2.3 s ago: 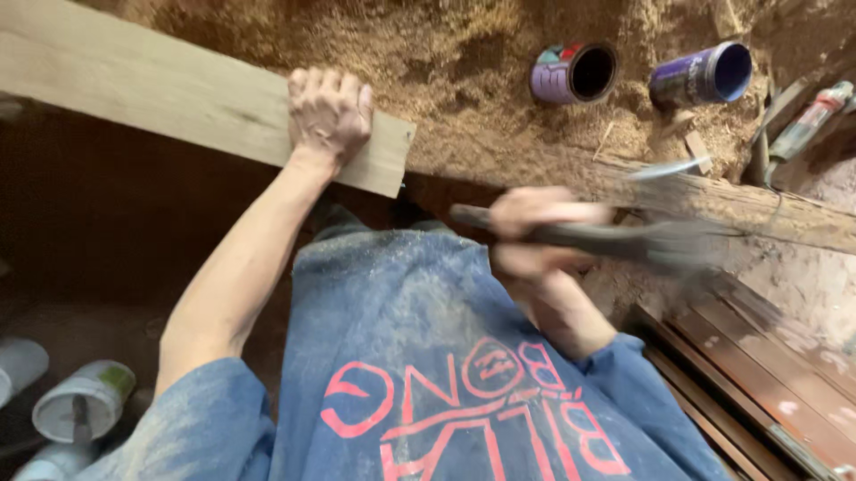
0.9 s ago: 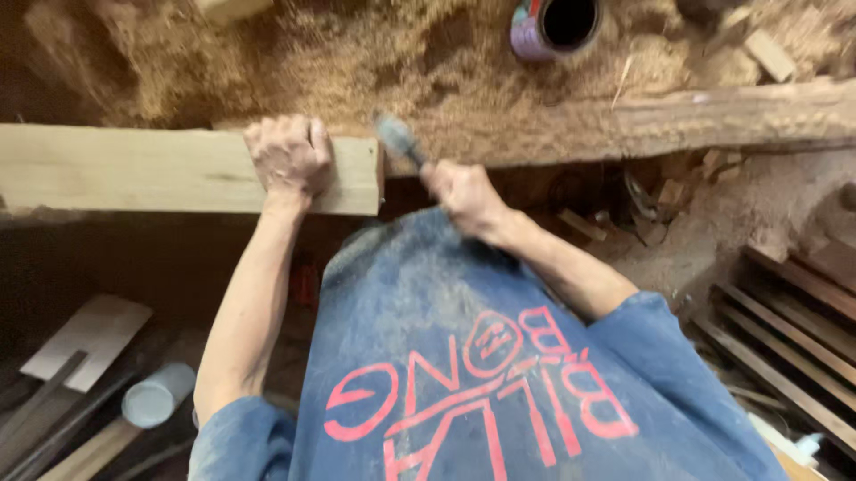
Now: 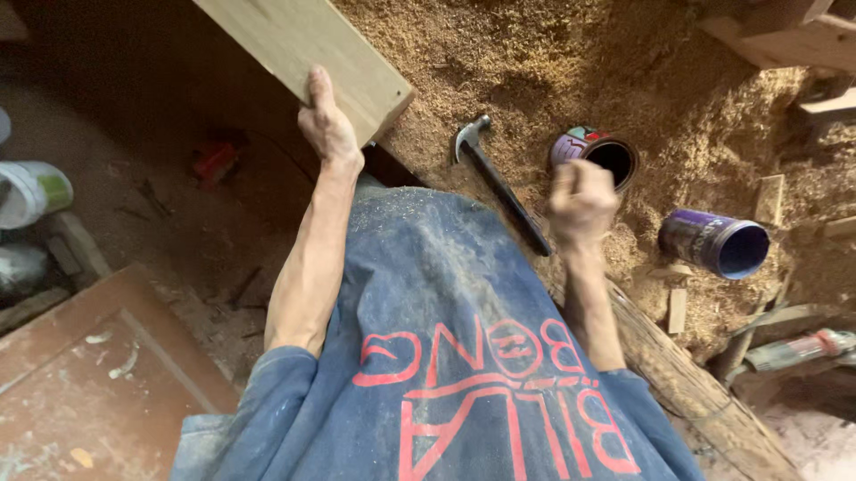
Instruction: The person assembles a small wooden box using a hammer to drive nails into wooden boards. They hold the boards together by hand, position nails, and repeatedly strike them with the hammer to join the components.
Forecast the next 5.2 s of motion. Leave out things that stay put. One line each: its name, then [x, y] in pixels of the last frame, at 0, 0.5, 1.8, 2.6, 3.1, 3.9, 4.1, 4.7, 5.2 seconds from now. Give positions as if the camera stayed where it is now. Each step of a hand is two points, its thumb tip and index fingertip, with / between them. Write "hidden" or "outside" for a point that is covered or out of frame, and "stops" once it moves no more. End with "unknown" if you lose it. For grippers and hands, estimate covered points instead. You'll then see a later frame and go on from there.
wooden box frame: [288, 40] [257, 8] outside outside outside outside outside outside outside
claw hammer: [498, 180] [498, 180] [498, 180] [498, 180] [509, 159] [463, 187] [447, 180] [460, 174] [445, 174]
small metal nail: hidden hidden hidden [582, 176] [411, 92] [372, 44] [362, 41] [352, 48] [364, 54]
left hand: [313, 68]/[316, 63] [316, 75]/[331, 86] [586, 186]/[638, 125] [573, 180]/[570, 180] [412, 100]/[411, 97] [385, 55]/[387, 49] [376, 52]/[379, 48] [371, 58]/[374, 56] [380, 88]/[387, 51]
right hand: [565, 167]/[570, 164] [582, 163]/[586, 160] [583, 150]/[578, 138] [575, 189]/[560, 191] [514, 179]/[530, 156] [429, 172]/[436, 165] [396, 155]/[422, 141] [393, 161]/[407, 141] [401, 145]/[414, 137]

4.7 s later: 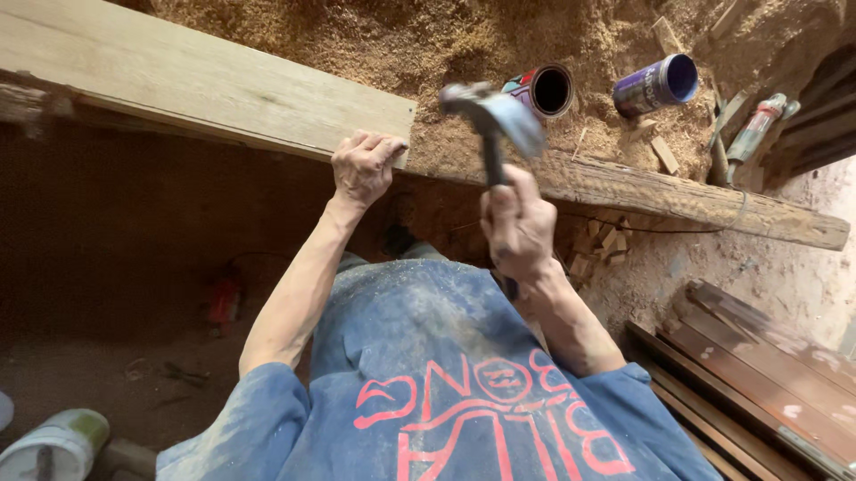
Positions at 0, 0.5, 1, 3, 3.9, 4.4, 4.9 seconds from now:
wooden box frame: [201, 83] [199, 79] [197, 101] [250, 120] [225, 109] stops
claw hammer: [498, 180] [482, 187] [475, 218] [594, 173] [620, 182] [666, 201] [668, 188]
small metal nail: [403, 147] [406, 146] [424, 160] stops
left hand: [401, 145]/[402, 142] [414, 160]/[405, 133] [392, 168]/[403, 104] [412, 191]/[410, 109] [408, 186]/[403, 107] stops
right hand: [501, 196]/[490, 179] [478, 185]/[474, 175] [490, 185]/[469, 188] [591, 200]/[565, 199] [578, 214]/[562, 214] [622, 223]/[600, 215] [667, 214]/[632, 197]

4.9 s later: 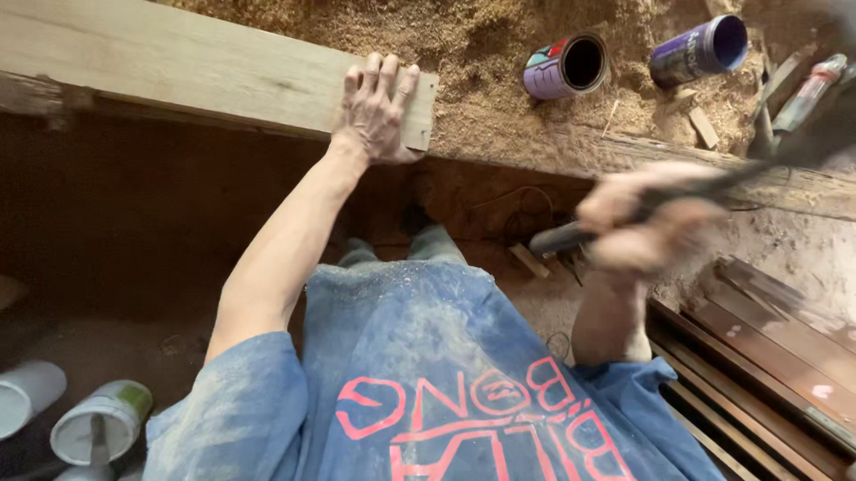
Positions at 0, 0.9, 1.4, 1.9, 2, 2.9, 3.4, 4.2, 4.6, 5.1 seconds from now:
wooden box frame: [214, 69] [212, 66] [229, 62] [228, 56] [228, 62] [231, 64] [245, 68] [304, 82] [323, 86] [302, 74]
claw hammer: [702, 190] [596, 179] [623, 179] [673, 192] [643, 263] [497, 195] [446, 198] [579, 188] [611, 213] [481, 222]
left hand: [414, 157]/[408, 67] [381, 139]/[412, 65] [391, 144]/[421, 69] [385, 138]/[417, 68] [385, 140]/[415, 69] [378, 134]/[408, 64] [380, 125]/[405, 69] [430, 68]/[386, 76] [446, 78]/[407, 85] [449, 72]/[407, 86]
right hand: [697, 217]/[657, 195] [565, 201]/[558, 200] [581, 191]/[557, 203] [568, 197]/[556, 209] [507, 197]/[502, 209] [501, 223]/[486, 224] [452, 204]/[454, 211] [572, 193]/[556, 184] [594, 207]/[573, 195] [509, 210]/[485, 210]

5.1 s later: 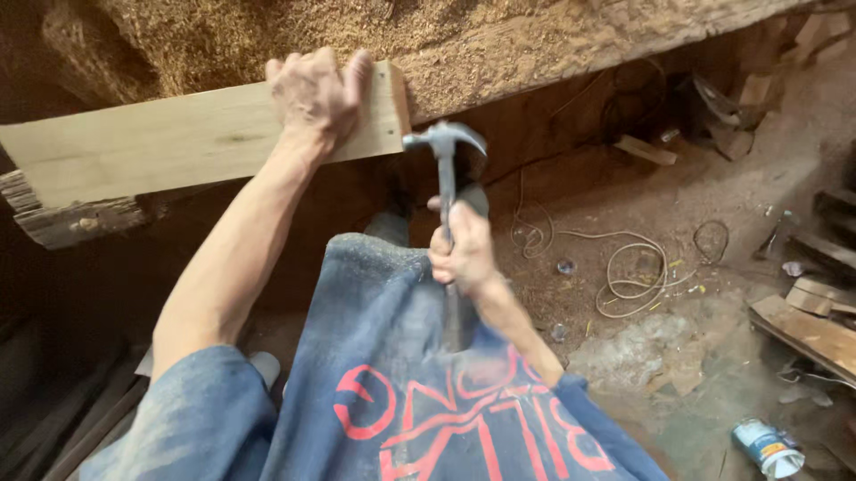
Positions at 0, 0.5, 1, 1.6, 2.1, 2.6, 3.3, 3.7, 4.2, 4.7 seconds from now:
wooden box frame: [207, 138] [199, 135] [204, 118] [209, 128] [168, 116] [318, 147] [329, 175] [327, 185] [232, 150] [217, 124]
claw hammer: [449, 220] [463, 218] [458, 180] [479, 116] [448, 67] [464, 51] [493, 23] [493, 23] [493, 23] [481, 3]
left hand: [365, 54]/[335, 85] [361, 49]/[339, 52] [336, 51]/[324, 44] [210, 110]/[179, 149] [222, 120]/[218, 105] [307, 208]/[304, 171] [349, 234]/[347, 200] [307, 169]/[308, 161] [270, 167]/[262, 145] [252, 140]/[198, 157]
right hand: [486, 194]/[461, 199] [473, 196]/[456, 189] [456, 183]/[460, 167] [458, 112]/[466, 104] [450, 77]/[460, 61] [527, 84]/[472, 81] [522, 130]/[490, 143] [512, 145]/[483, 142] [462, 69]/[459, 54] [484, 50]/[496, 18]

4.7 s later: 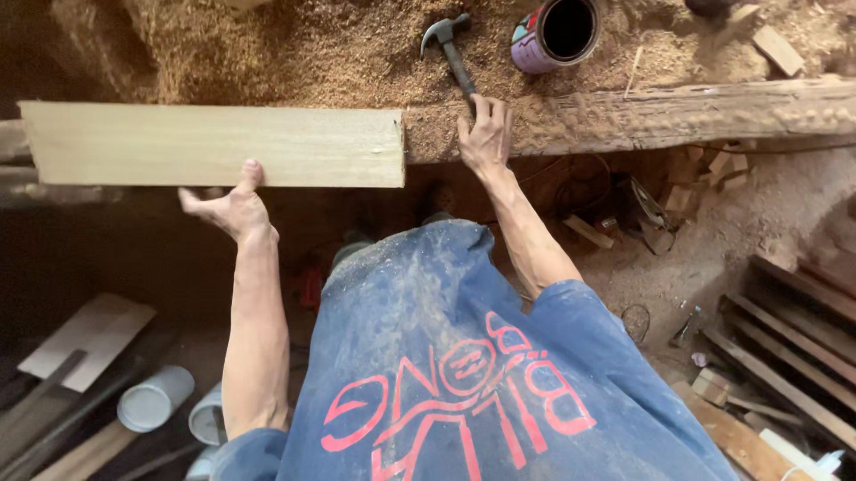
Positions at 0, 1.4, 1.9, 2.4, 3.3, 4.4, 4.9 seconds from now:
wooden box frame: [218, 146] [192, 151] [189, 157] [180, 153] [187, 165] [195, 165] [195, 171]
claw hammer: [465, 83] [426, 210] [417, 209] [409, 197] [440, 179] [433, 198] [442, 192]
left hand: [250, 164]/[191, 174] [332, 114]/[330, 112] [334, 111]/[325, 124] [336, 115]/[329, 126] [337, 116]/[329, 129] [374, 143]/[353, 124] [348, 119]/[333, 147]
right hand: [464, 119]/[476, 96] [423, 226]/[427, 192] [416, 216]/[421, 202] [415, 197]/[415, 193] [429, 182]/[428, 187] [432, 196]/[427, 204] [432, 190]/[435, 203]

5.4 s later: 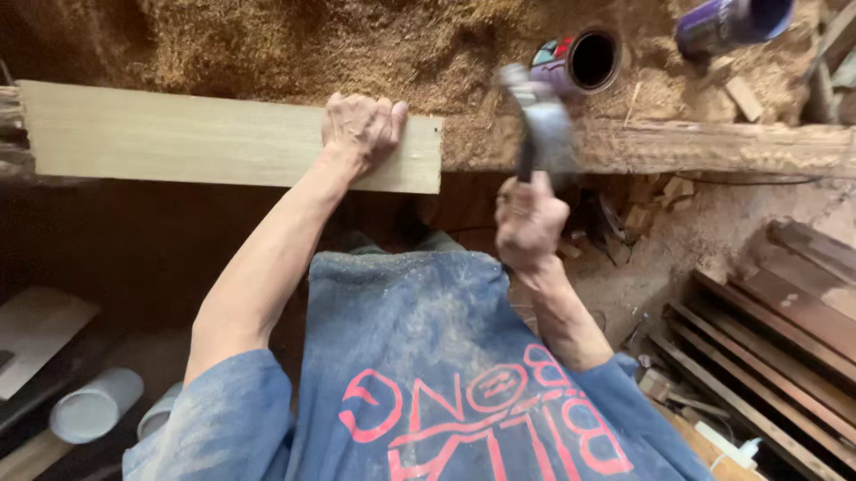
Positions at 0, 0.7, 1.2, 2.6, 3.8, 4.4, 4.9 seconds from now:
wooden box frame: [234, 138] [246, 133] [274, 142] [253, 152] [217, 136] [212, 137] [220, 137]
claw hammer: [530, 167] [475, 173] [518, 196] [538, 210] [480, 228] [497, 227] [506, 223]
left hand: [402, 103]/[379, 122] [392, 100]/[374, 115] [379, 91]/[355, 115] [375, 104]/[352, 125] [376, 91]/[357, 107] [392, 102]/[356, 139] [379, 94]/[347, 134]
right hand: [506, 186]/[498, 196] [469, 168]/[469, 184] [535, 183]/[504, 191] [558, 197]/[528, 191] [473, 220]/[470, 204] [508, 209]/[490, 205] [520, 207]/[508, 198]

